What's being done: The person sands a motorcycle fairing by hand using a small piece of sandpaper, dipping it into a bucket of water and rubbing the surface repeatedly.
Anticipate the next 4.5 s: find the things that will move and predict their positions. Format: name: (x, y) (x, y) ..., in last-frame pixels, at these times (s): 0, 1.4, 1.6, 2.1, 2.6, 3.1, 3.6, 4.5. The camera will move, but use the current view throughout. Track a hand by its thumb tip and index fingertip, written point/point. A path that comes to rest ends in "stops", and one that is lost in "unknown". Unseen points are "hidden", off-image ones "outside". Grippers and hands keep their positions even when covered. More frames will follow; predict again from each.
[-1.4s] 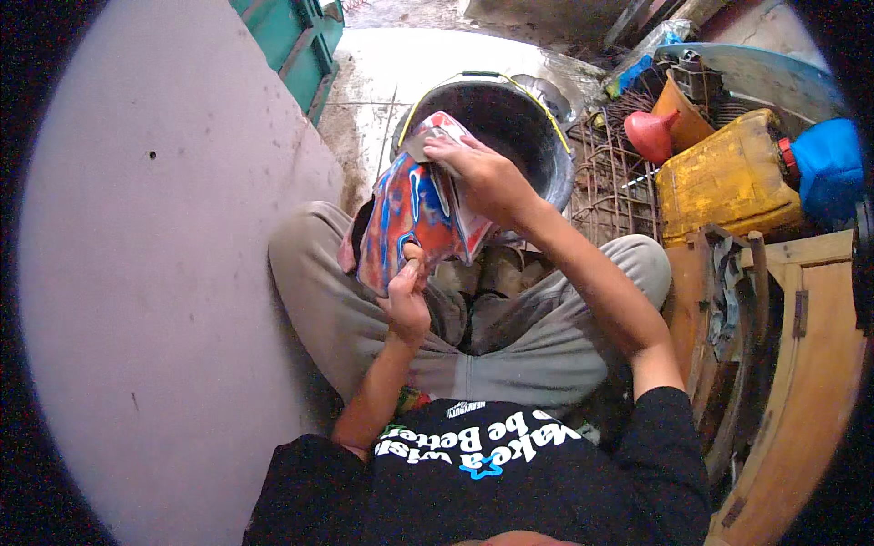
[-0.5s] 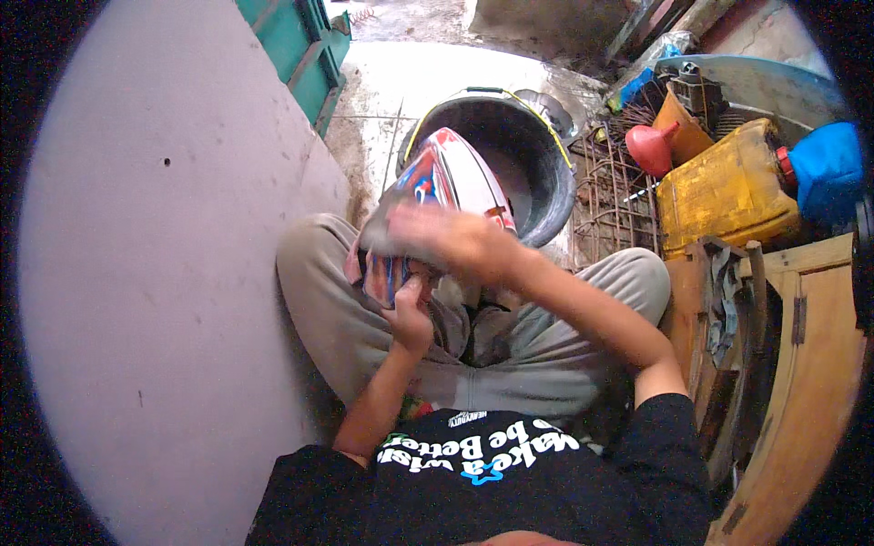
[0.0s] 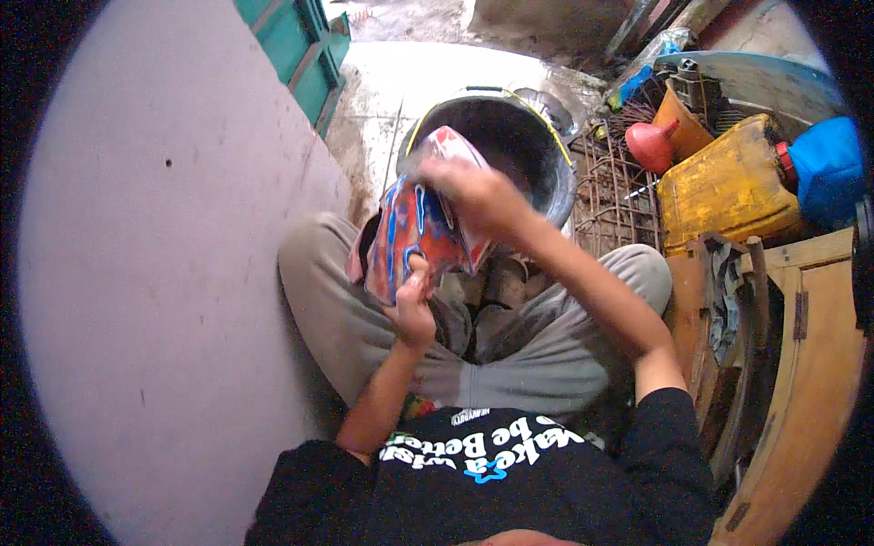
red, white and blue motorcycle fairing: (423, 218) (432, 216) (423, 219) (438, 212) (440, 205) (423, 221) (420, 223) (433, 213)
small gray piece of sandpaper: (418, 169) (401, 204) (416, 181) (391, 245) (385, 248) (397, 197) (416, 173) (385, 250)
left hand: (411, 276)/(424, 275) (410, 274)/(423, 286) (411, 275)/(421, 288) (415, 280)/(421, 280) (390, 269)/(410, 269) (406, 278)/(416, 287) (423, 287)/(425, 272) (409, 272)/(415, 277)
right hand: (442, 213)/(419, 187) (436, 250)/(409, 222) (450, 216)/(424, 187) (440, 228)/(412, 202) (423, 268)/(390, 250) (431, 230)/(405, 204) (443, 216)/(425, 182) (430, 269)/(399, 250)

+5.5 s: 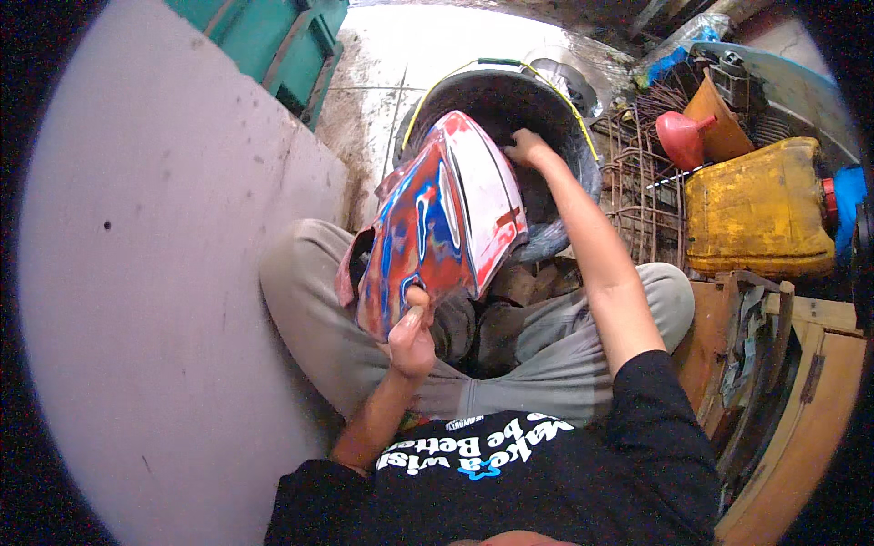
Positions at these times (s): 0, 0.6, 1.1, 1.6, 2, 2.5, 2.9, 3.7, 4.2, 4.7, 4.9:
red, white and blue motorcycle fairing: (432, 221) (414, 220) (406, 205) (419, 196) (407, 215) (417, 213) (416, 211) (404, 218) (414, 206) (432, 194) (411, 187)
small gray piece of sandpaper: (507, 147) (400, 156) (372, 224) (373, 244) (418, 143) (383, 199) (393, 180) (382, 176) (407, 162) (420, 149) (395, 160)
left hand: (406, 305)/(417, 317) (381, 260)/(409, 264) (382, 270)/(401, 283) (387, 285)/(383, 233) (378, 290)/(392, 259) (372, 269)/(385, 263) (380, 268)/(398, 254) (382, 278)/(395, 263) (402, 261)/(393, 209) (443, 226)/(416, 181) (438, 212)/(424, 168)
right hand: (497, 152)/(509, 140) (432, 160)/(411, 135) (428, 239)/(379, 216) (419, 271)/(376, 242) (454, 177)/(421, 139) (432, 209)/(399, 177) (424, 221)/(403, 181) (426, 215)/(393, 181) (451, 200)/(416, 164) (452, 183)/(424, 152) (435, 186)/(403, 164)

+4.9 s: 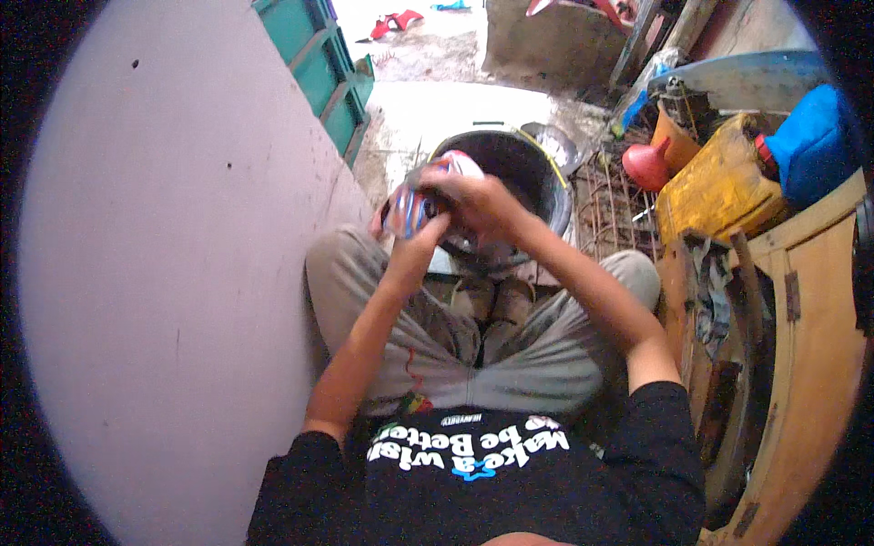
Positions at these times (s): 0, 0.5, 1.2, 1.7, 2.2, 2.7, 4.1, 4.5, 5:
red, white and blue motorcycle fairing: (429, 202) (449, 193) (456, 179) (452, 193) (454, 198) (457, 199) (454, 204) (461, 197) (458, 197)
small gray piece of sandpaper: (418, 179) (441, 156) (444, 149) (455, 161) (448, 167) (451, 165) (454, 166) (442, 198) (430, 206)
left hand: (447, 218)/(438, 191) (412, 162)/(448, 149) (434, 166)/(454, 157) (406, 192)/(442, 180) (409, 197)/(445, 184) (421, 203)/(455, 185) (412, 211)/(449, 190) (418, 223)/(444, 200) (400, 218)/(436, 197)
right hand: (445, 199)/(423, 181) (456, 183)/(446, 157) (463, 173)/(450, 152) (466, 195)/(456, 161) (465, 201)/(450, 171) (477, 193)/(457, 166) (472, 194)/(458, 171) (464, 227)/(444, 204) (459, 230)/(437, 207)

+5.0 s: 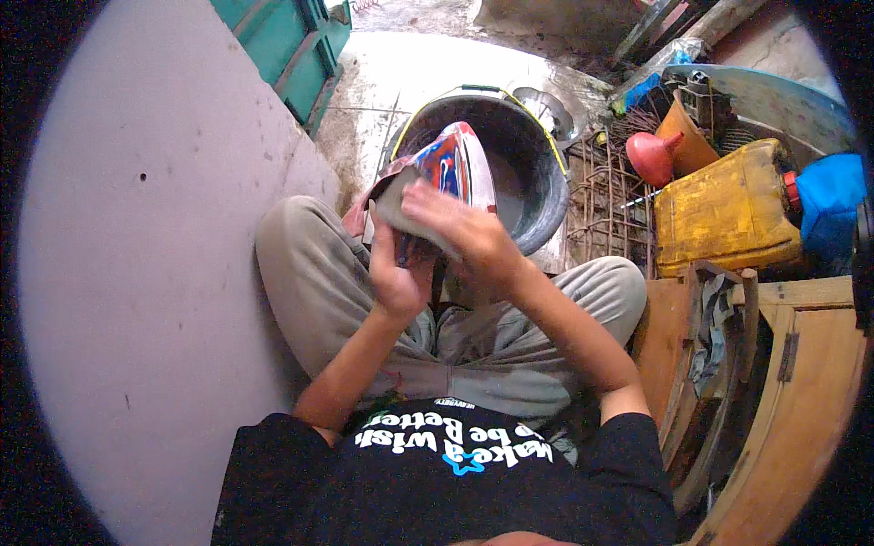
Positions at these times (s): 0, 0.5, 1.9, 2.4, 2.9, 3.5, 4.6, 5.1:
red, white and blue motorcycle fairing: (437, 188) (421, 199) (422, 198) (429, 197) (420, 198) (423, 197) (423, 198) (428, 189)
small gray piece of sandpaper: (402, 202) (413, 160) (424, 151) (443, 138) (428, 144) (438, 137) (434, 136) (408, 184)
left hand: (363, 216)/(409, 185) (353, 207)/(405, 174) (354, 203)/(405, 169) (360, 198)/(413, 168) (354, 206)/(401, 174) stops
right hand: (436, 231)/(410, 205) (440, 203)/(421, 168) (453, 189)/(431, 157) (468, 169)/(450, 140) (449, 189)/(431, 156) (456, 179)/(439, 148) (447, 182)/(436, 148) (442, 208)/(419, 185)

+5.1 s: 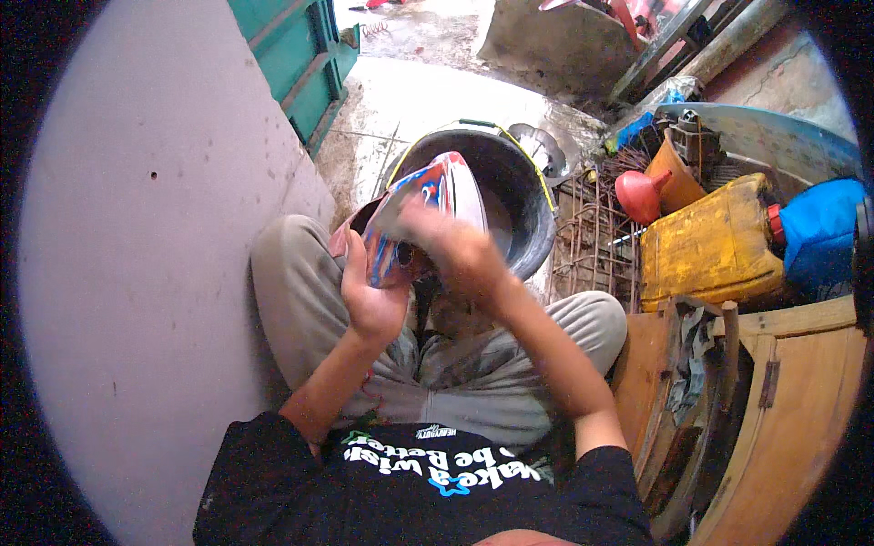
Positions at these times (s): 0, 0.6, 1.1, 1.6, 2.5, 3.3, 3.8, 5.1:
small gray piece of sandpaper: (397, 216) (412, 207) (394, 236) (388, 217) (385, 221) (388, 215) (391, 216) (409, 188)

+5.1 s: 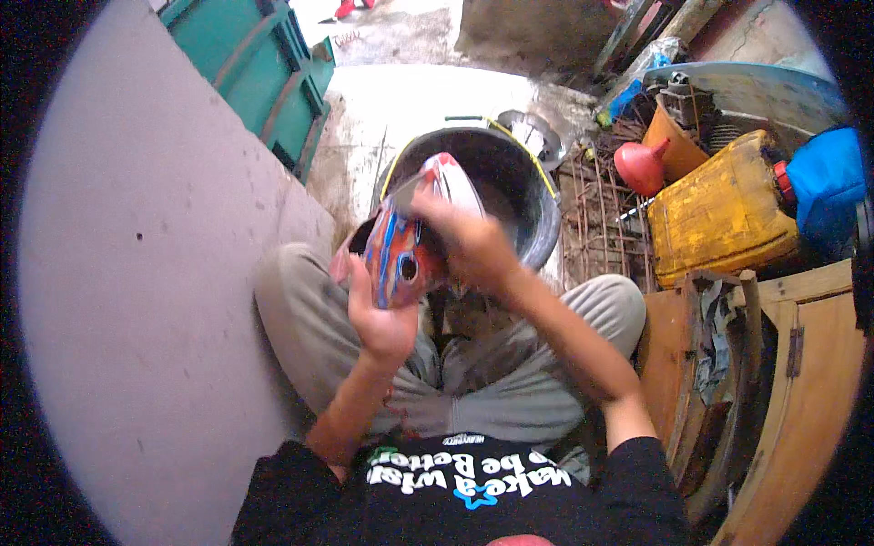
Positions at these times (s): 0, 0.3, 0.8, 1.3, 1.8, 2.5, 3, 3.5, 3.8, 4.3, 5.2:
red, white and blue motorcycle fairing: (410, 238) (422, 227) (423, 228) (417, 237) (439, 234) (424, 234) (416, 239) (419, 243) (423, 244) (421, 243) (406, 207)
small gray piece of sandpaper: (407, 199) (387, 276) (386, 262) (399, 208) (520, 162) (487, 211) (410, 206) (427, 177) (423, 184) (415, 198) (410, 160)
left hand: (344, 255)/(389, 217) (342, 260)/(387, 225) (342, 259)/(385, 225) (344, 259)/(391, 224) (338, 260)/(382, 223) (339, 263)/(384, 225) (344, 253)/(392, 217) (350, 254)/(393, 217) (360, 258)/(400, 222) (384, 253)/(405, 216) (452, 230)/(455, 208)
right hand: (438, 253)/(406, 234) (433, 265)/(406, 245) (434, 261)/(409, 241) (439, 242)/(417, 217) (493, 162)/(485, 158) (487, 217)/(493, 208) (437, 234)/(425, 200) (445, 224)/(426, 188) (452, 221)/(430, 192) (443, 233)/(424, 200) (445, 190)/(424, 166)

